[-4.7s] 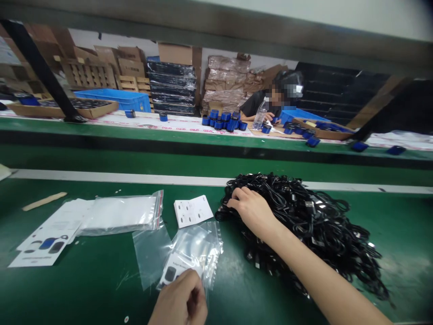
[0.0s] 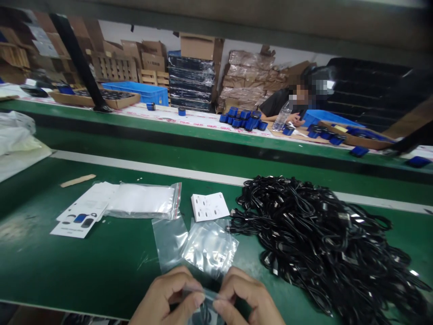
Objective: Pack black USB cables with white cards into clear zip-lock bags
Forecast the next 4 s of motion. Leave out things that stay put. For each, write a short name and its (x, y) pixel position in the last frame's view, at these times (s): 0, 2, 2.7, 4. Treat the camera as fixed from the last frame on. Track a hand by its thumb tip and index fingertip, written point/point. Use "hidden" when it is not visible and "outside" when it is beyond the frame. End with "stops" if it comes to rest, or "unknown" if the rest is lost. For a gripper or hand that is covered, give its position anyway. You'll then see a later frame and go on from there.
stack of white cards: (210, 207) (212, 196) (185, 267) (203, 270)
left hand: (203, 290)/(199, 309) (129, 322)/(166, 274) (178, 241)/(187, 232) (198, 274)/(194, 281)
right hand: (216, 300)/(218, 315) (216, 200)/(210, 196) (191, 285)/(181, 280) (207, 282)/(208, 283)

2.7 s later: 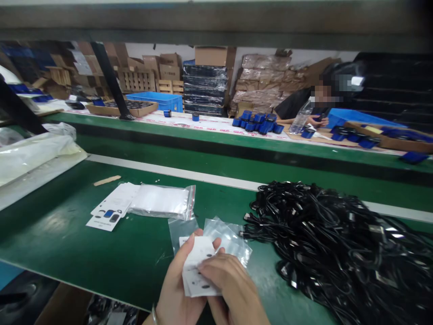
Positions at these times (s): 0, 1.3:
stack of white cards: (201, 265) (218, 271)
left hand: (194, 240)/(202, 232) (213, 273)/(209, 281)
right hand: (207, 283)/(198, 275) (222, 283)/(222, 285)

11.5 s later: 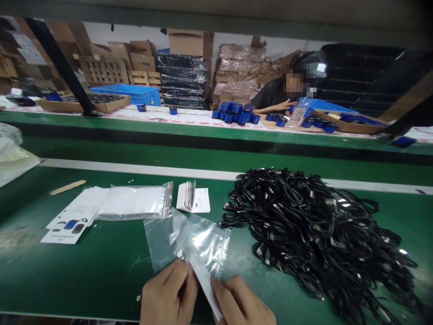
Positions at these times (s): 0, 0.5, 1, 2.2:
clear zip-lock bag: (189, 246) (195, 258) hidden (184, 244)
white printed card: hidden (195, 261) hidden (184, 241)

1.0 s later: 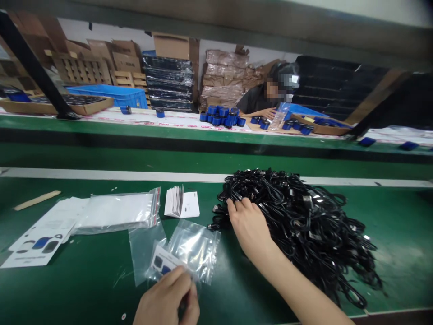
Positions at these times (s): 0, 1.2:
right hand: (242, 215)/(229, 203) (214, 266)/(217, 270)

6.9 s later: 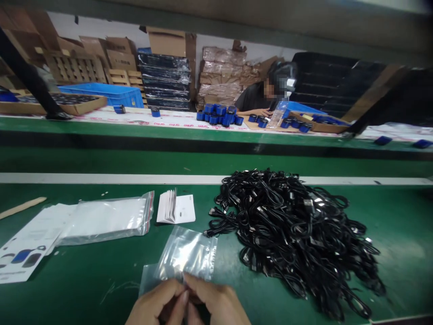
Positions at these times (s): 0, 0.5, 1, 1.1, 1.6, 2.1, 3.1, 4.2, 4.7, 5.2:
clear zip-lock bag: (160, 282) (161, 281) (162, 281) (163, 280) (161, 281) (166, 283) (167, 274) (151, 271) (164, 272) (163, 291)
coiled black USB cable: hidden hidden (198, 285) (207, 283) (201, 299) (200, 303) (211, 252) stops
white printed card: hidden hidden hidden hidden hidden hidden (186, 211) hidden (185, 294) (162, 289)
right hand: (192, 310)/(176, 286) (219, 224)/(215, 219) (206, 283)/(210, 269) (215, 287)/(215, 280) (211, 306)/(198, 299) (211, 315)/(199, 292) (194, 207)/(196, 223) unknown

